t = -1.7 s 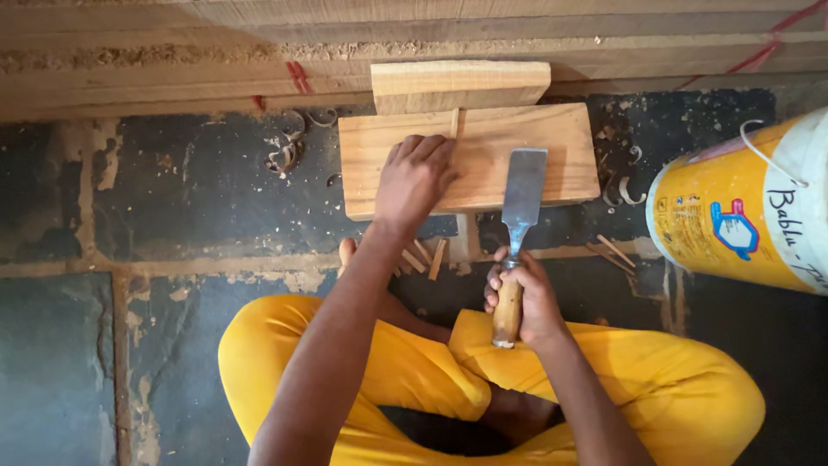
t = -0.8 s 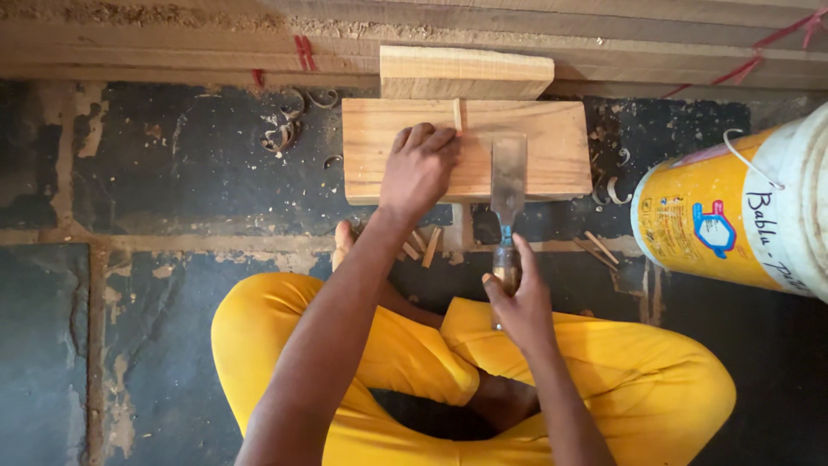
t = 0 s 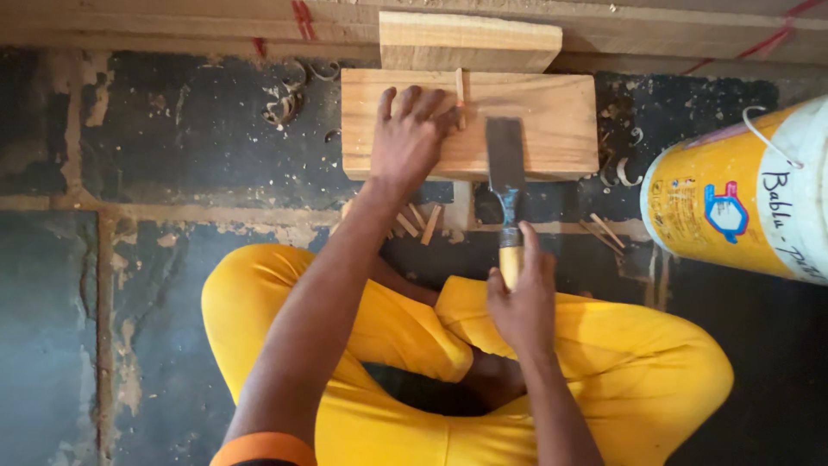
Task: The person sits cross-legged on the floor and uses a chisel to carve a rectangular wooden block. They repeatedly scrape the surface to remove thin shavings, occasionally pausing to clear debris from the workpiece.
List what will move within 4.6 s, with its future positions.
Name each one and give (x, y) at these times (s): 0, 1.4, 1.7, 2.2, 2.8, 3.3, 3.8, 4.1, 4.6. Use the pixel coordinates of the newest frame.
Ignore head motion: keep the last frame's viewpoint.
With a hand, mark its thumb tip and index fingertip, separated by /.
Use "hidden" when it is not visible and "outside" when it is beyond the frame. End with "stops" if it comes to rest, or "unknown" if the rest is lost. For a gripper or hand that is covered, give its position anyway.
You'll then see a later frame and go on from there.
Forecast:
wide chisel with wooden handle: (508, 201) (475, 201) (475, 201) (476, 202) (476, 202) (475, 202) (466, 182) (460, 154) (458, 120)
left hand: (439, 128)/(458, 113) (441, 128)/(462, 97) (442, 130)/(461, 99) (443, 129)/(461, 99) (440, 129)/(461, 99) (441, 131)/(460, 103) (519, 208)/(559, 202) (517, 173)/(544, 162) (491, 165)/(507, 154)
right hand: (496, 272)/(528, 222) (467, 259)/(482, 227) (467, 259)/(482, 229) (468, 261)/(482, 230) (468, 260)/(483, 230) (467, 257)/(480, 225) (463, 254)/(468, 227) (459, 234)/(471, 209) (453, 205)/(458, 191)

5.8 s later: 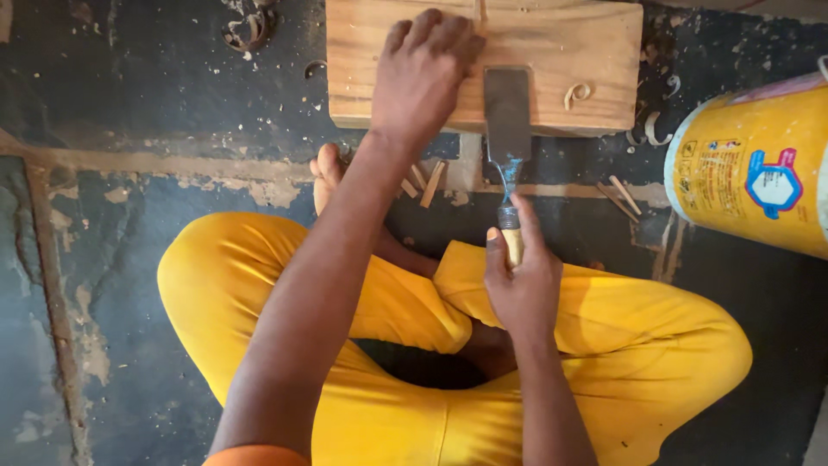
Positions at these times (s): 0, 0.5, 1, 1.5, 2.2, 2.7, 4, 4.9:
wide chisel with wooden handle: (510, 167) (497, 167) (490, 167) (486, 165) (482, 77) (517, 109) (492, 163) (488, 158)
left hand: (459, 63)/(478, 40) (459, 71)/(480, 34) (453, 67)/(482, 35) (502, 161)/(508, 156) (554, 77)/(589, 59) (440, 50)/(458, 28) (448, 59)/(474, 29) (444, 70)/(474, 26)
right hand: (493, 230)/(515, 195) (484, 237)/(503, 201) (480, 234)/(498, 199) (481, 230)/(496, 198) (472, 161)/(482, 135) (503, 167)/(524, 132) (480, 228)/(499, 192) (477, 221)/(494, 187)

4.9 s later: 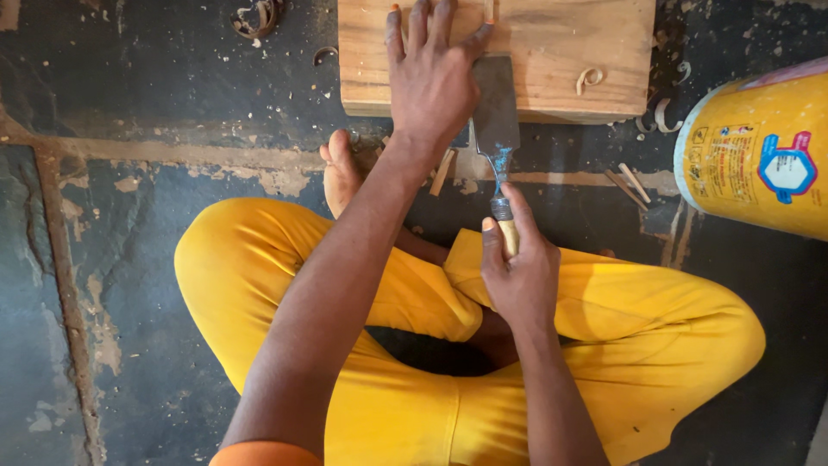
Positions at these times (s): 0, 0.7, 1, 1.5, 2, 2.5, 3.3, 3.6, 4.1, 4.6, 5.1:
thin wooden stick: (489, 14) (489, 16) (489, 16) (488, 18) (489, 19) (490, 20) (488, 21) (488, 22) (487, 23) (484, 28) (482, 33)
left hand: (454, 67)/(485, 21) (452, 65)/(484, 22) (455, 63)/(483, 22) (456, 61)/(483, 22) (460, 59)/(486, 20) (458, 59)/(485, 20) (455, 58)/(484, 18) (455, 58)/(484, 18) (454, 61)/(483, 20) (457, 63)/(483, 22) (504, 144)/(498, 103)

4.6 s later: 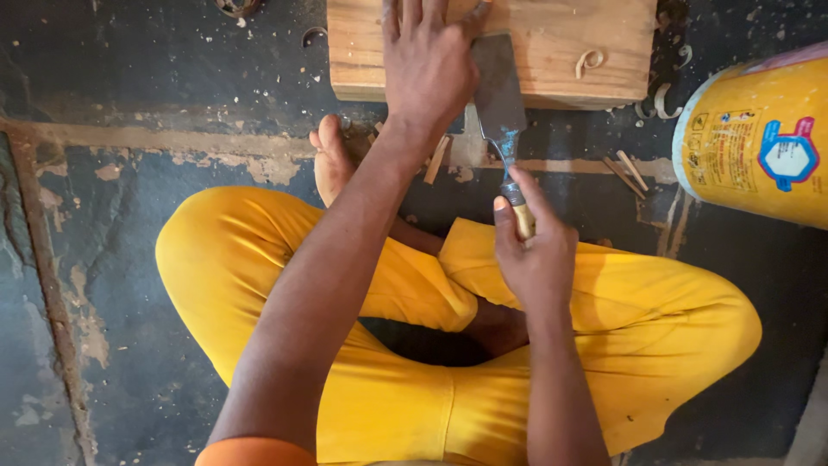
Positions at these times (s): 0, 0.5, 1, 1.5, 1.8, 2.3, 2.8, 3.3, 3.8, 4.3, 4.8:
wide chisel with wooden handle: (505, 138) (499, 139) (494, 117) (494, 45) (493, 51) (550, 121) (531, 128) (511, 139) (501, 133) stops
thin wooden stick: (485, 6) (482, 11) (482, 11) outside outside outside outside outside hidden hidden hidden
left hand: (455, 44)/outside (503, 130)/(498, 87) (503, 106)/(500, 65) (502, 35)/outside (459, 52)/outside (473, 40)/(490, 5) (460, 37)/outside (453, 26)/outside (455, 38)/outside (453, 34)/outside (458, 39)/outside
right hand: (500, 202)/(515, 169) (494, 210)/(512, 172) (486, 192)/(502, 149) (480, 122)/(496, 83) (482, 118)/(503, 75) (528, 188)/(551, 152) (509, 198)/(535, 159) (496, 208)/(519, 173) (489, 201)/(509, 170) stops

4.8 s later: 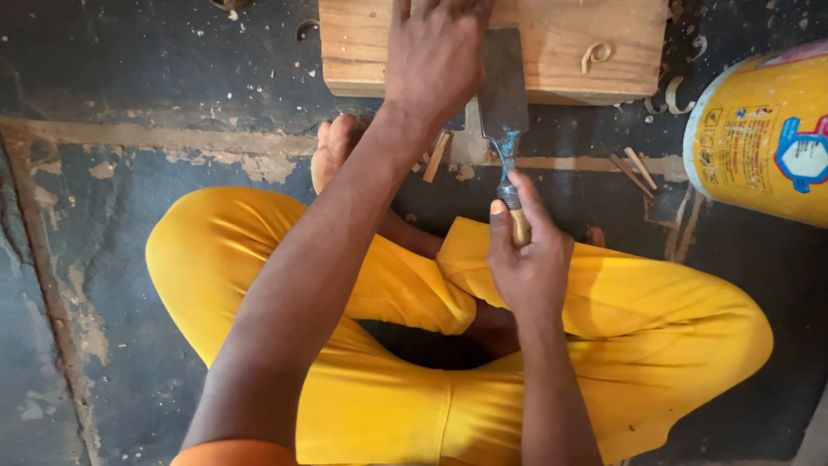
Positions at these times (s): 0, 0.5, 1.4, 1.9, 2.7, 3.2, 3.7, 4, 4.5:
wide chisel with wooden handle: (506, 137) (501, 92) (531, 129) (526, 129) (527, 127) (521, 135) (501, 133) stops
left hand: (461, 41)/outside (505, 126)/(509, 80) outside outside (480, 31)/outside (454, 21)/outside stops
right hand: (496, 209)/(511, 177) (475, 186)/(497, 163) (517, 203)/(537, 164) (511, 197)/(532, 160) (509, 199)/(532, 160) (505, 204)/(530, 167) (489, 205)/(509, 169) stops

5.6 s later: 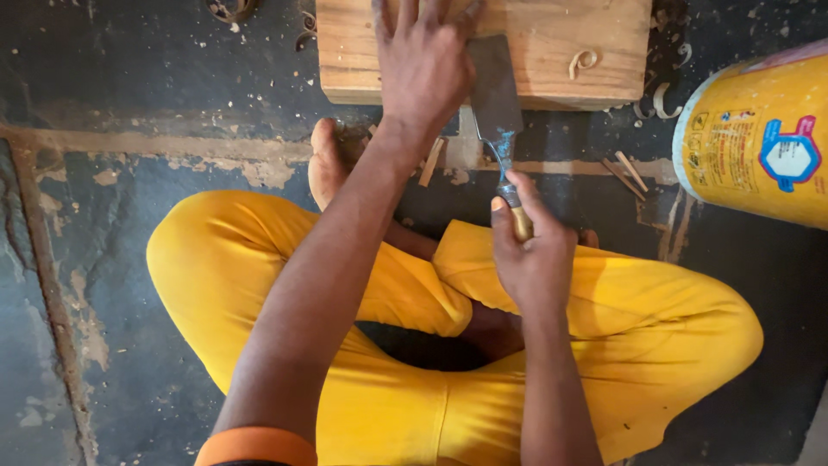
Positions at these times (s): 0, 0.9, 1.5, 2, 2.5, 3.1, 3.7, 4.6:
wide chisel with wooden handle: (502, 138) (493, 90) (508, 75) (534, 140) (520, 147) (501, 142) (495, 140) (504, 73)
left hand: (447, 43)/outside (496, 90)/(493, 38) (456, 61)/(472, 13) (478, 45)/(493, 6) (467, 37)/(491, 3) (454, 47)/(486, 0) (461, 58)/outside (470, 52)/outside
right hand: (496, 204)/(509, 174) (485, 170)/(501, 130) (496, 141)/(516, 102) (518, 209)/(540, 179) (507, 213)/(526, 183) (493, 207)/(511, 176) (486, 199)/(501, 167) (493, 136)/(513, 97)

